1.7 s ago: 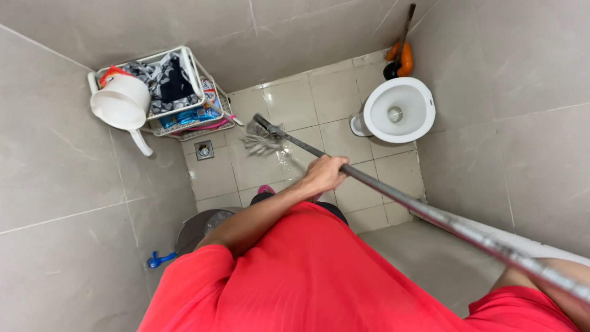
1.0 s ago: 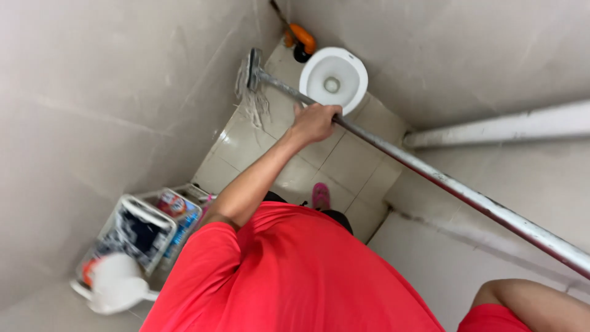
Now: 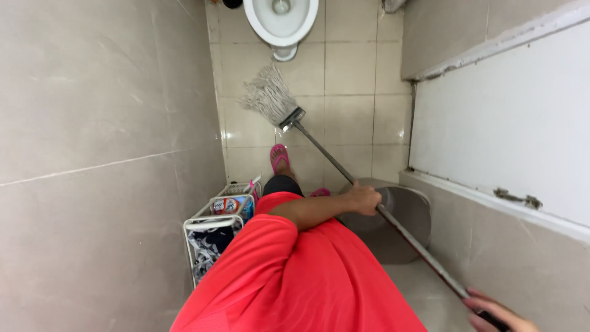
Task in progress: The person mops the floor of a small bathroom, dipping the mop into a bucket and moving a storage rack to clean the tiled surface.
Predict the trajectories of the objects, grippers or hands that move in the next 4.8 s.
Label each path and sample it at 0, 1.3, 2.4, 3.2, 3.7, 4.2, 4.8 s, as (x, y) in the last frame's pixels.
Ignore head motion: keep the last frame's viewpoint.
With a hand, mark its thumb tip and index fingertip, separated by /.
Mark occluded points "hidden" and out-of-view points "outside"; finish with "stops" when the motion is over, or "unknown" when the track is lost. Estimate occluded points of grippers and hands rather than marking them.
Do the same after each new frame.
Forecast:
string mop with long metal handle: (345, 173) (343, 185) (316, 183) (289, 108) (412, 184) (330, 148) (407, 208)
left hand: (372, 212)/(372, 208) (382, 222)/(381, 214) (357, 199)/(353, 194) (325, 135)/(325, 131) (439, 226)/(447, 225) (350, 168)/(343, 169) (424, 249)/(427, 247)
right hand: (465, 298)/(464, 289) (464, 284)/(456, 262) (457, 230)/(432, 213) (379, 183)/(371, 167) outside/(539, 316) (410, 235)/(406, 217) outside

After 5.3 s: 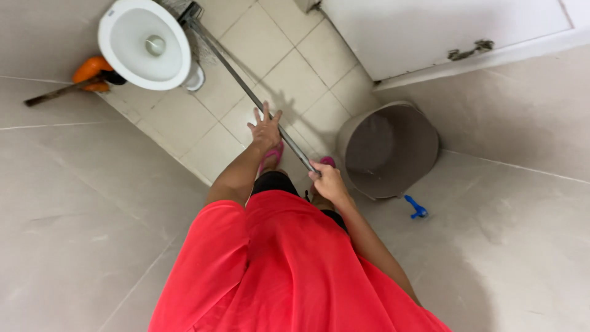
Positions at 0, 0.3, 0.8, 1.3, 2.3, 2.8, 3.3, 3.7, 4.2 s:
string mop with long metal handle: (251, 95) (288, 123) (339, 174) (242, 97) (287, 124) (292, 151) (299, 172) (244, 76) (309, 254)
left hand: (275, 135)/(280, 110) (321, 166)/(334, 155) (373, 228)/(370, 220) (260, 129)/(269, 115) (300, 158)/(310, 151) (306, 195)/(319, 194) (305, 223)/(312, 222) (248, 119)/(259, 108) (306, 310)/(306, 301)
right hand: (311, 172)/(310, 158) (372, 211)/(374, 197) (430, 290)/(439, 286) (295, 171)/(298, 164) (339, 210)/(343, 213) (346, 271)/(351, 260) unknown

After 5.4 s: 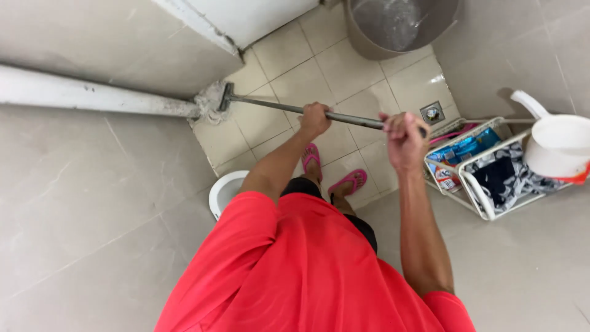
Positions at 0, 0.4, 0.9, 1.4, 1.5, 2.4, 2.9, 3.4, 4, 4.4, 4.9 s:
string mop with long metal handle: (295, 109) (391, 101) (349, 155) (378, 137) (385, 128) (298, 106) (276, 94) (326, 224) (285, 177) (250, 126) (231, 185)
left hand: (334, 113)/(332, 114) (416, 134)/(418, 129) (378, 166)/(379, 163) (416, 148)/(413, 143) (423, 141)/(420, 136) (309, 148)/(308, 140) (304, 147)/(297, 139) (335, 269)/(339, 270) (266, 228)/(263, 230) (247, 171)/(249, 169) (239, 220)/(244, 223)
right hand: (413, 114)/(404, 134) (528, 192)/(510, 202) (487, 190)/(481, 200) (550, 181)/(538, 199) (562, 185)/(548, 200) (347, 209)/(335, 216) (325, 202)/(309, 218) outside outside (227, 285)/(215, 289) outside

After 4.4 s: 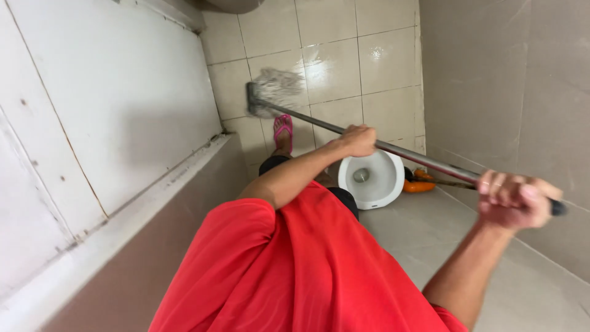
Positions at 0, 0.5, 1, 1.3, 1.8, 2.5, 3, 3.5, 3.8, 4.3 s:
string mop with long metal handle: (330, 127) (387, 165) (454, 169) (418, 182) (324, 164) (387, 97) (514, 47) (404, 93) (315, 80) (397, 38)
left hand: (368, 148)/(366, 146) (417, 173)/(420, 169) (492, 201)/(480, 201) (455, 227)/(449, 219) (380, 176)/(368, 174) (426, 90)/(427, 84) (553, 81)/(518, 89) (444, 122)/(440, 122) (355, 101)/(351, 98) (437, 50)/(436, 47)
right hand: (528, 193)/(520, 209) outside outside outside (504, 259)/(500, 267) outside outside outside (490, 124)/(485, 140) outside

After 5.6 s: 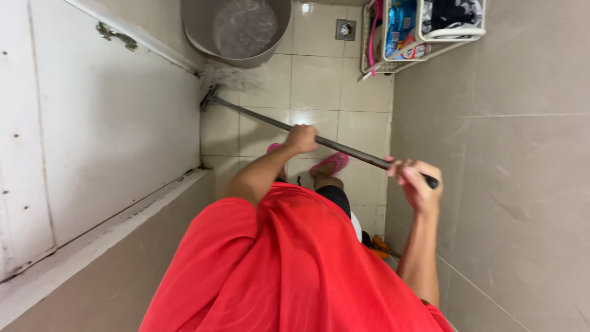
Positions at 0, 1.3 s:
string mop with long metal handle: (278, 124) (375, 188)
left hand: (317, 146)/(316, 143) (373, 235)/(369, 230)
right hand: (413, 170)/(412, 183) outside

